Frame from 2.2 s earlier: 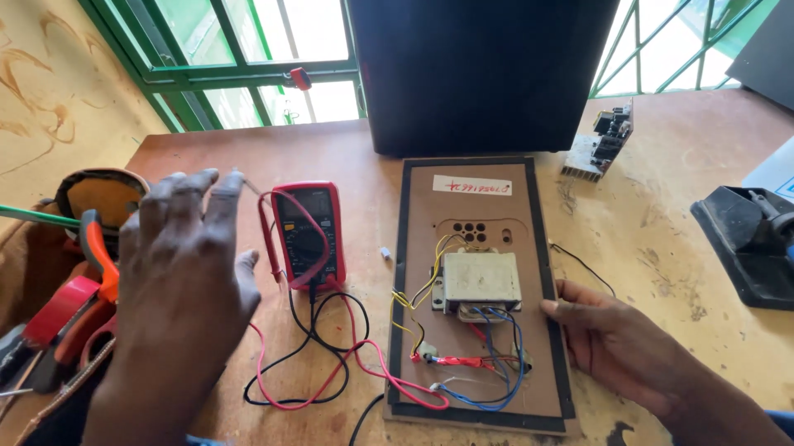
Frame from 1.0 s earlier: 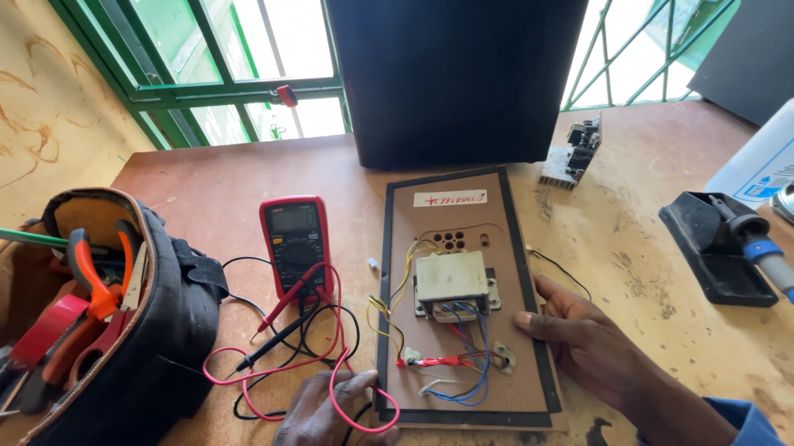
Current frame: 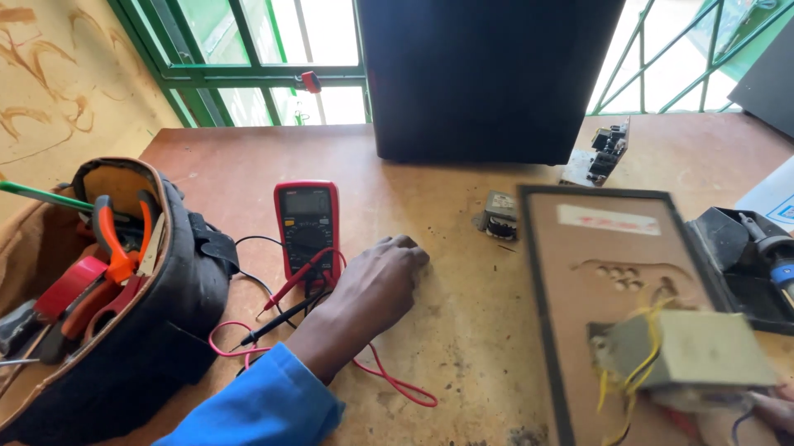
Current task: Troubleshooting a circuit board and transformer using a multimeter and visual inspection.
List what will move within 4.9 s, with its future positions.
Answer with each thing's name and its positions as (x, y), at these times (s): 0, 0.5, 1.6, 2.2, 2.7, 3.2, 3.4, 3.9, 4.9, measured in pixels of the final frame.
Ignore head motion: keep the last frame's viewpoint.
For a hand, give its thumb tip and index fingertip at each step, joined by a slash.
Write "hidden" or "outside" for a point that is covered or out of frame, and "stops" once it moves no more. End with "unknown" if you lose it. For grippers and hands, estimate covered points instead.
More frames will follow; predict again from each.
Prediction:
brown panel with mounted transformer: (566, 327) (478, 339) (452, 313) (454, 314) (451, 288) stops
circuit board with heatsink: (599, 155) (599, 155) (599, 155) (599, 155) (599, 155) (594, 164) (602, 162) (603, 143) (436, 202)
small grey transformer: (500, 216) (500, 216) (489, 216) (541, 223) (545, 226) (547, 208) stops
left hand: (403, 273)/(420, 267) (388, 238)/(398, 219) (414, 260)/(420, 222) (415, 260)/(419, 222) (430, 261)/(419, 223) (429, 249)/(411, 214) (427, 249)/(410, 212) (425, 219)/(437, 211) (395, 230)/(402, 223)

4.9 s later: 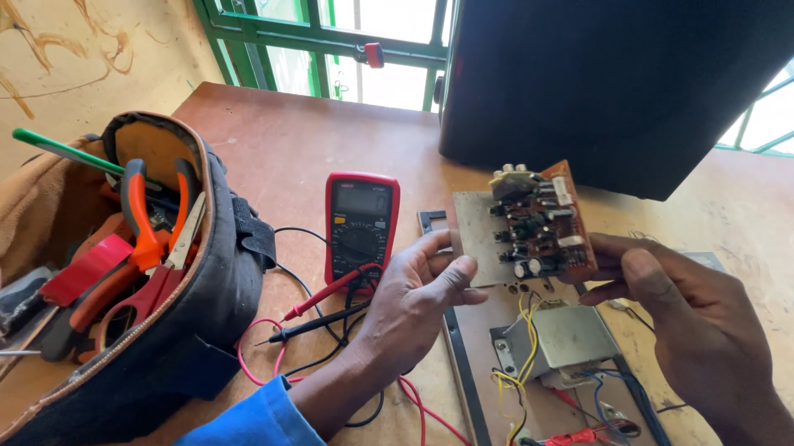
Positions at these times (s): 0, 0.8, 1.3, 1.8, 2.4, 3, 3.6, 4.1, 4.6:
circuit board with heatsink: (524, 229) (487, 221) (484, 221) (485, 217) (481, 209) (491, 214) (496, 221) (500, 234) (509, 243)
left hand: (474, 258)/(480, 247) (451, 251)/(452, 237) (450, 243)/(457, 241) (447, 234)/(469, 248) (450, 238)/(453, 236) (456, 245)/(446, 238) (481, 264)/(454, 235) (477, 280)/(466, 260) (486, 299)/(463, 273)
right hand: (627, 252)/(584, 242) (596, 253)/(566, 246) (592, 256)/(563, 249) (591, 257)/(563, 251) (589, 257)/(563, 251) (587, 252)/(573, 219) (554, 240)/(541, 219) (540, 241)/(528, 227) (536, 251)/(529, 240)

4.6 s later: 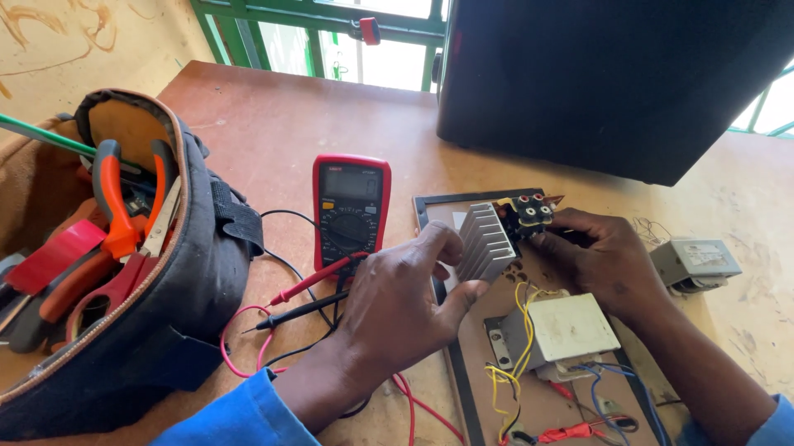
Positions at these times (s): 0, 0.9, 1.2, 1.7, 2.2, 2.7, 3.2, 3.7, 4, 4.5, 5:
circuit board with heatsink: (506, 230) (505, 231) (505, 231) (498, 223) (496, 221) (496, 217) (485, 199) (490, 208) (496, 216) stops
yellow wires with red connector: (505, 374) (505, 374) (505, 374) (505, 374) (505, 374) (505, 374) (505, 374) (505, 374) (505, 374) (505, 374) (674, 199)
left hand: (480, 289)/(456, 262) (482, 290)/(467, 222) (481, 288)/(464, 218) (470, 274)/(460, 212) (469, 273)/(458, 207) (463, 272)/(458, 202) (461, 254)/(446, 186) (465, 266)/(454, 192) (465, 270)/(459, 200) (464, 271)/(457, 206) (466, 273)/(458, 207)
right hand: (536, 239)/(528, 227) (537, 239)/(526, 227) (539, 240)/(529, 231) (538, 238)/(529, 217) (544, 231)/(529, 207) (546, 230)/(533, 204) (555, 228)/(541, 191) (549, 231)/(533, 199) (544, 236)/(531, 206) (516, 411)/(482, 377) (643, 208)/(619, 182)

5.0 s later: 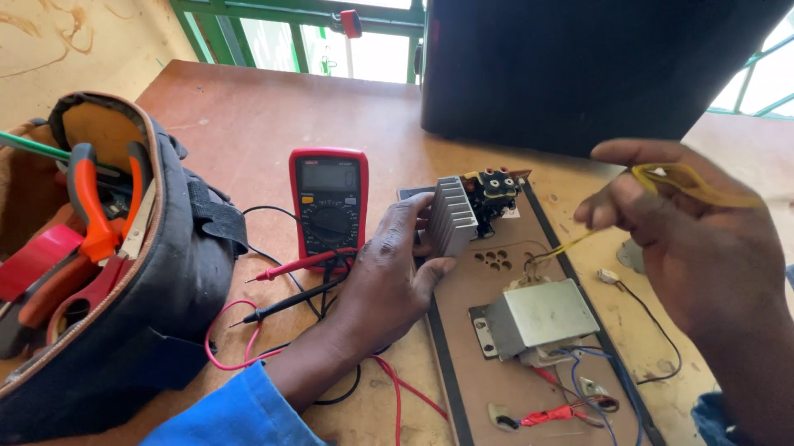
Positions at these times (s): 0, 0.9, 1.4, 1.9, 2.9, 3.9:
yellow wires with red connector: (645, 180) (526, 371) (526, 371) (526, 371) (526, 371) (532, 281)
blue wires with white connector: (624, 390) (624, 390) (657, 343) (634, 346) (578, 288) hidden
left hand: (449, 262)/(439, 197) (449, 264)/(440, 200) (450, 264)/(439, 200) (452, 262)/(441, 198) (450, 262)/(438, 199) (437, 222)/(429, 182)
right hand: (618, 191)/(595, 165) (695, 413)/(663, 312) (698, 354)/(707, 340) (729, 318)/(740, 320) (540, 216)/(538, 224) (525, 406)/(516, 383)

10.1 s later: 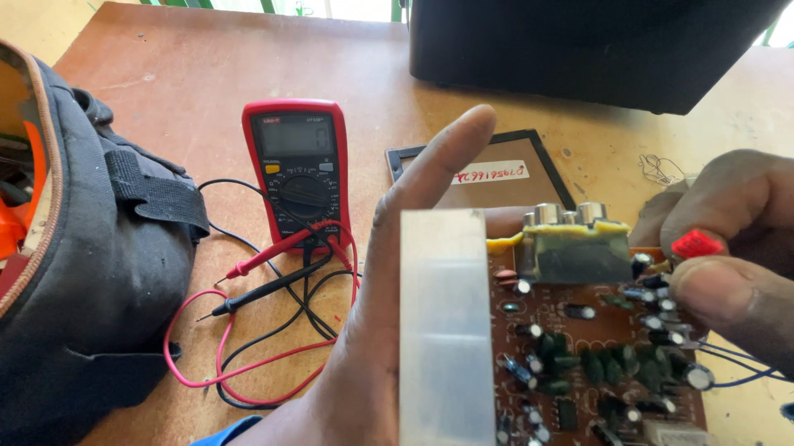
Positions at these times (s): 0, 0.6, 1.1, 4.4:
circuit board with heatsink: (552, 334) (499, 223) (449, 206) (474, 238)
yellow wires with red connector: (697, 245) (656, 221) (589, 351) (589, 351)
left hand: (450, 245)/(464, 121) (469, 309)/(472, 155) (405, 242)/(429, 152) (437, 268)/(450, 171)
right hand: (684, 275)/(684, 262) (632, 235)/(649, 229) (747, 134)/(627, 180) (750, 107)/(763, 153)

